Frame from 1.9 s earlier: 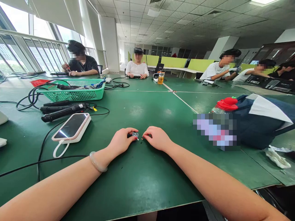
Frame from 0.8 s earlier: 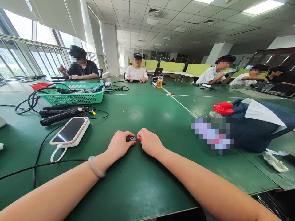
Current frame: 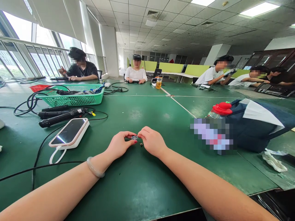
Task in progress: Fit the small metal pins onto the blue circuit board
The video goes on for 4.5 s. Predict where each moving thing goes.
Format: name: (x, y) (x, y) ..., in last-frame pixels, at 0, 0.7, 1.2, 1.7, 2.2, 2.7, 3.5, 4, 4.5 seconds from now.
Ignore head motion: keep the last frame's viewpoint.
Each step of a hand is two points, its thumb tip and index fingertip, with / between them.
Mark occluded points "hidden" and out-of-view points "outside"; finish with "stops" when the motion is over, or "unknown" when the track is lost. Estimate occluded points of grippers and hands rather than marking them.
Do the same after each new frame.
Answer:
right hand: (141, 135)/(139, 137) (139, 144)/(142, 145) (141, 138)/(139, 140) (142, 140)/(141, 142) (143, 143)/(144, 144) (141, 143)/(141, 145) (143, 135)/(136, 135) (139, 137)/(135, 138) (138, 138)/(135, 139)

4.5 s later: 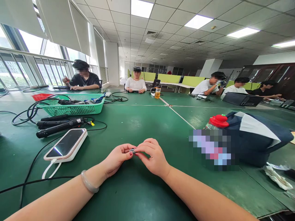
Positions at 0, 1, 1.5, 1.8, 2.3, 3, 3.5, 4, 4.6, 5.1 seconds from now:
small blue circuit board: (132, 150) (132, 148) (132, 150) (132, 152) (132, 153) (133, 155) (131, 154) (131, 153) (114, 144) (116, 144)
left hand: (136, 153)/(137, 150) (135, 149)/(134, 147) (136, 154)/(135, 150) (136, 155)/(135, 151) (136, 156)/(134, 153) (137, 158)/(136, 155) (137, 156)/(136, 154) (135, 154)/(138, 151) (119, 146)/(122, 141) (98, 143)/(103, 142)
right hand: (137, 152)/(134, 152) (140, 159)/(141, 159) (142, 157)/(141, 154) (145, 155)/(146, 155) (145, 155)/(144, 157) (139, 152)/(138, 155) (137, 153)/(135, 154) (134, 156)/(135, 155) (136, 152)/(137, 155) (143, 147)/(143, 152)

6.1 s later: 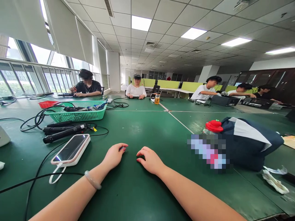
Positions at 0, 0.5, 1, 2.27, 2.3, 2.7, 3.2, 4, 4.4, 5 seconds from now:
small blue circuit board: (122, 149) (125, 147) (126, 151) hidden hidden (133, 152) (135, 154) (134, 155) stops
left hand: (125, 148)/(128, 146) (126, 147)/(129, 145) (128, 150)/(132, 149) (132, 151)/(135, 151) (131, 151)/(134, 150) (134, 154)/(136, 149) (135, 158)/(139, 150) (133, 158)/(137, 148) (134, 159)/(138, 149) (134, 161)/(140, 149)
right hand: (138, 160)/(137, 158) (137, 160)/(135, 156) (138, 159)/(135, 156) (137, 160)/(135, 160) (137, 159)/(135, 159) (138, 154)/(135, 157) (138, 152)/(138, 158) (137, 155)/(135, 158) (137, 154)/(138, 159) (136, 156)/(135, 159)

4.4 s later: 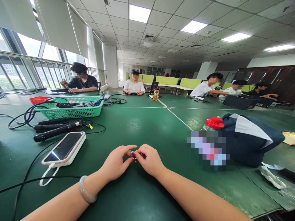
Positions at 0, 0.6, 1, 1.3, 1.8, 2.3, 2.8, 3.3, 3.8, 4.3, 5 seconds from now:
small blue circuit board: (132, 153) (131, 156) (132, 157) (131, 158) (131, 158) (132, 156) (124, 152) (127, 154) stops
left hand: (131, 158)/(136, 148) (132, 160)/(138, 147) (135, 160)/(136, 156) (135, 161)/(135, 166) (134, 161)/(134, 167) (134, 162)/(139, 147) (127, 152)/(132, 149) (130, 156)/(131, 150) (129, 158)/(132, 151) (129, 159)/(132, 153) (129, 156)/(131, 152)
right hand: (135, 153)/(136, 158) (134, 155)/(133, 158) (136, 156)/(134, 159) (135, 157)/(134, 160) (135, 158)/(133, 159) (135, 156)/(134, 158) (135, 163)/(133, 155) (135, 161)/(136, 162) (138, 156)/(135, 158) (138, 159)/(138, 160) (141, 156)/(141, 158)

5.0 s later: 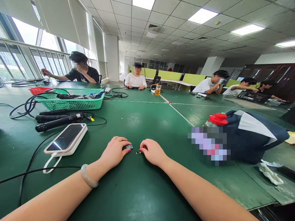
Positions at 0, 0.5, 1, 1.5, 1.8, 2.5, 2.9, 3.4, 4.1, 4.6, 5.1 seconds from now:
left hand: (130, 148)/(131, 145) (132, 148)/(134, 144) (132, 148)/(133, 145) (133, 151)/(135, 146) (134, 153)/(137, 148) (131, 149)/(134, 145) (132, 150)/(134, 146) (133, 151)/(135, 146) (135, 149)/(137, 145) stops
right hand: (142, 148)/(141, 151) (141, 148)/(140, 151) (140, 148)/(139, 151) (139, 147)/(137, 151) (137, 147)/(135, 150) (137, 156)/(136, 156) (137, 154)/(137, 156) (137, 150)/(138, 153) (138, 147)/(139, 148) stops

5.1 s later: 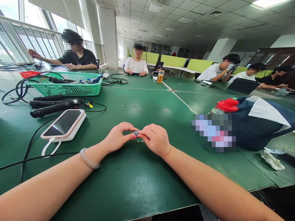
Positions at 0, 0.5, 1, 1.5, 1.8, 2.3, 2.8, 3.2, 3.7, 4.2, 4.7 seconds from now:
small metal pin: (142, 141) (142, 141) (140, 136) (139, 136) (138, 135) hidden hidden hidden hidden hidden hidden
small metal pin: (138, 142) (138, 142) (138, 142) hidden hidden hidden hidden (141, 142) (142, 140) (143, 136) (139, 137)
left hand: (136, 135)/(138, 132) (133, 131)/(135, 128) (133, 132)/(135, 128) (133, 134)/(135, 132) (135, 139)/(138, 135) (137, 141)/(138, 138) (136, 140)/(138, 136) (136, 139)/(138, 136) (135, 139)/(137, 136) (136, 140)/(137, 136) (137, 142)/(138, 137)
right hand: (139, 135)/(140, 135) (140, 138)/(140, 137) (142, 137)/(143, 139) (139, 139)/(140, 141) (142, 135)/(140, 137) (140, 136)/(138, 139) (143, 132)/(143, 133) (142, 139)/(143, 141) (145, 140)/(143, 140) (147, 134)/(147, 137) (141, 135)/(139, 139)

